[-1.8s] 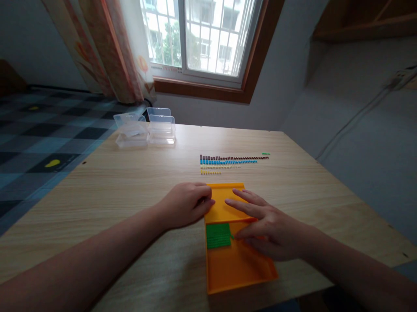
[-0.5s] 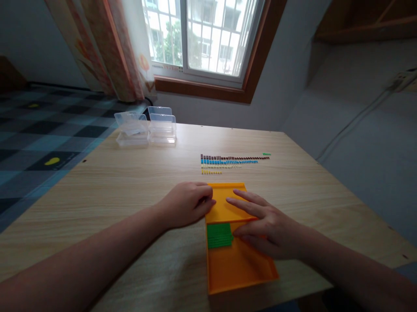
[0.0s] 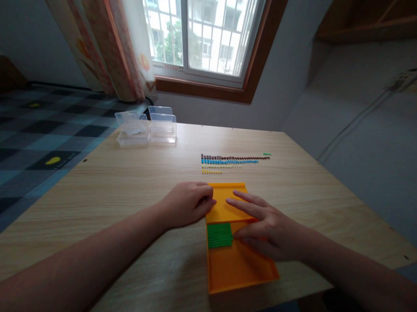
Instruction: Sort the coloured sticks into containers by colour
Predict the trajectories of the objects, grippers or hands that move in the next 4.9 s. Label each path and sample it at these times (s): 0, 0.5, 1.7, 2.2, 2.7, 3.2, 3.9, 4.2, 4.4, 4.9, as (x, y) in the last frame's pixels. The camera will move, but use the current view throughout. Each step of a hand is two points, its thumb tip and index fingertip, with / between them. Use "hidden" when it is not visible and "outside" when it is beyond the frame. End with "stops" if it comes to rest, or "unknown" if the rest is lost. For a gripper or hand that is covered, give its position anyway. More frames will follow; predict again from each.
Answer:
short green stick: hidden hidden hidden hidden hidden hidden (261, 152) (274, 142) (271, 173) (241, 245)
right hand: (245, 239)/(235, 240) (246, 244)/(237, 246) (278, 157)/(274, 156) (266, 145)/(265, 142) (262, 148)/(262, 145) (261, 148)/(260, 145) (262, 147)/(261, 145) (272, 139)/(271, 142) (273, 178)/(271, 176) (240, 246)/(241, 249)

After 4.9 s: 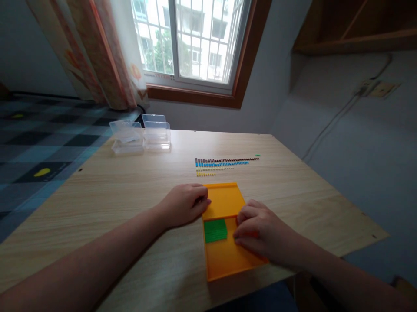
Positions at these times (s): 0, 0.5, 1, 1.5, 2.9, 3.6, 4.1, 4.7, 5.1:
short green stick: (235, 239) (234, 238) (228, 237) (229, 237) (226, 223) (227, 221) (227, 221) hidden hidden
right hand: (234, 240)/(235, 242) (240, 239)/(236, 244) (237, 240)/(229, 241) (237, 239)/(229, 241) (233, 226)/(227, 230) (232, 222)/(231, 230) (233, 222)/(230, 229) (265, 154)/(263, 156) (258, 148)/(258, 147)

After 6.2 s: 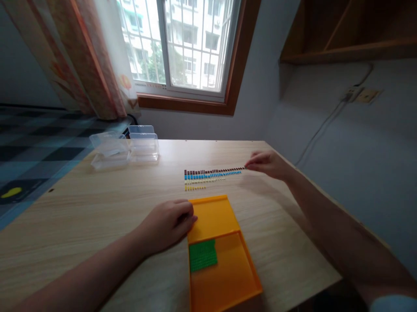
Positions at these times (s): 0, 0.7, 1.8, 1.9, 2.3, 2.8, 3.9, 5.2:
short green stick: (246, 167) (225, 259) (234, 246) (233, 245) (225, 248) (224, 251) (218, 246) (218, 246)
short green stick: (246, 167) (229, 263) (229, 268) stops
right hand: (244, 169)/(244, 168) (229, 264)/(228, 267) (236, 244)/(247, 249) (235, 245)/(247, 251) (227, 248)/(237, 252) (229, 255)/(234, 258) (225, 247)/(224, 253) (224, 249)/(231, 255)

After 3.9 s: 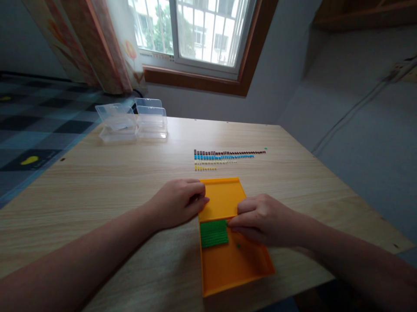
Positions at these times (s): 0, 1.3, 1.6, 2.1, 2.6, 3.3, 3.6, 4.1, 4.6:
short green stick: (238, 246) (238, 246) (238, 246) (238, 246) (231, 230) (230, 229) (230, 228) (228, 225) hidden
right hand: (235, 227)/(233, 232) (234, 229)/(240, 234) (234, 228)/(239, 234) (242, 241)/(241, 245) (234, 229)/(238, 234) (235, 230)/(236, 234) (235, 229)/(236, 233) (234, 227)/(236, 231) (259, 169)/(255, 169)

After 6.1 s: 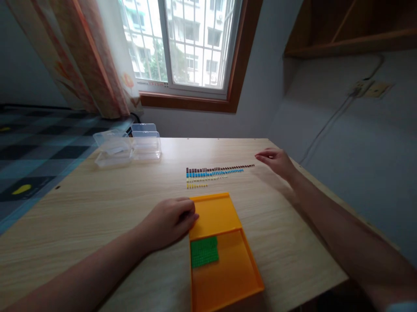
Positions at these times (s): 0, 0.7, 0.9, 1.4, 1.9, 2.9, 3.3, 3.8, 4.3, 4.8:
short green stick: (256, 157) (230, 261) (230, 264) (224, 256) (220, 250) (221, 249) (220, 248) hidden hidden hidden
short green stick: (256, 157) (232, 259) (234, 259) hidden hidden hidden hidden (233, 258) (236, 247) (235, 245)
right hand: (254, 156)/(255, 158) (230, 261)/(233, 262) (235, 258)/(236, 259) (231, 257)/(227, 260) (229, 254)/(226, 254) (227, 252)/(226, 255) (225, 251)/(226, 254) (236, 255)/(235, 259) (236, 251)/(235, 253) (233, 250)/(234, 249)

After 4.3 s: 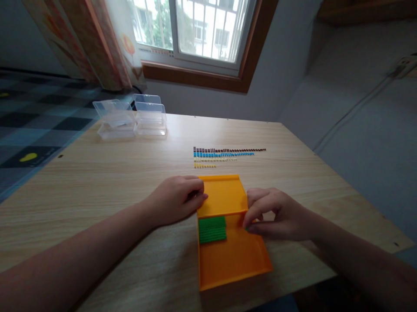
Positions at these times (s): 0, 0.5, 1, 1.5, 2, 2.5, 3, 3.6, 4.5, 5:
orange hinged plastic box: (227, 224) (227, 224) (227, 224) (227, 224) (227, 224) (227, 224) (227, 224) (227, 224) (231, 214) (238, 229)
short green stick: (246, 228) (245, 226) (232, 228) (231, 232) (229, 229) (227, 229) hidden hidden hidden hidden
left hand: (204, 195)/(196, 202) (204, 195)/(195, 202) (204, 196)/(195, 202) (204, 196)/(196, 202) (204, 196)/(196, 203) (204, 196)/(196, 203) (203, 194)/(195, 201) (194, 181)/(195, 175) (195, 180)/(195, 159) (194, 199)/(202, 188)
right hand: (247, 232)/(245, 233) (244, 230)/(243, 230) (235, 228)/(235, 234) (238, 233)/(235, 239) (235, 230)/(232, 235) (233, 229)/(233, 235) (246, 193)/(241, 194) (237, 193)/(238, 185) (247, 176)/(239, 163) (268, 193)/(254, 194)

